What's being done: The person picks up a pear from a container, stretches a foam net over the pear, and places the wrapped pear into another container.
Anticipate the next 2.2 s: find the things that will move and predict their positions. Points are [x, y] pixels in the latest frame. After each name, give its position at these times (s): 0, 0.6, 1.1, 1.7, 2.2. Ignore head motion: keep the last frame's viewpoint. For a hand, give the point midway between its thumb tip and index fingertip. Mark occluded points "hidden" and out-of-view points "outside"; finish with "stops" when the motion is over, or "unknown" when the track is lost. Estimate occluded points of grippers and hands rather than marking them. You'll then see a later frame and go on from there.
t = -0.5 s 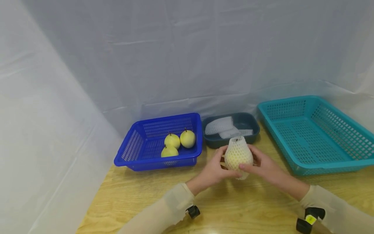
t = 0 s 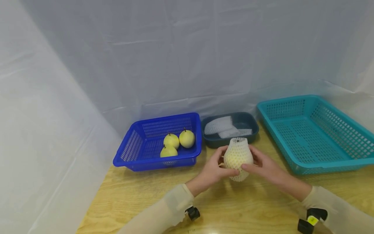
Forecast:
yellow pear in white foam net: [238, 159] [247, 156] [265, 136] [284, 115] [293, 104]
left hand: [229, 157] [238, 164] [259, 164] [282, 152] [285, 153]
right hand: [235, 152] [243, 146] [257, 128] [277, 107] [283, 99]

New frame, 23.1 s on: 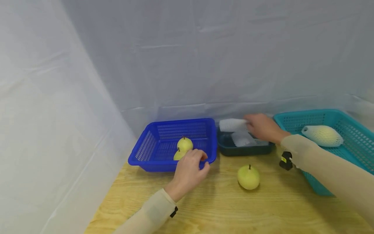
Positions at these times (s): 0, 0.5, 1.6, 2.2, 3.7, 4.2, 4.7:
white foam net: [234, 125] [237, 126] [241, 156] [240, 166] [240, 162] [239, 161] [244, 163]
left hand: [202, 160] [208, 158] [231, 154] [238, 165] [237, 157] [238, 157] [236, 154]
right hand: [238, 122] [241, 127] [238, 150] [238, 156] [242, 152] [243, 152] [244, 154]

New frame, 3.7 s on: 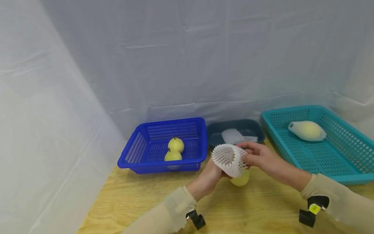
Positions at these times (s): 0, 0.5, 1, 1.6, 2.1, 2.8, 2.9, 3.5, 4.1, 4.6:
white foam net: [230, 160] [229, 159] [234, 160] [236, 160] [237, 164] [238, 166] [238, 168] [238, 169] [237, 171] [239, 173]
left hand: [227, 155] [228, 155] [226, 152] [222, 158] [223, 161] [221, 163] [221, 163] [221, 168] [219, 168] [217, 169]
right hand: [231, 150] [232, 150] [234, 152] [240, 153] [242, 157] [241, 162] [241, 163] [241, 165] [240, 166] [240, 170]

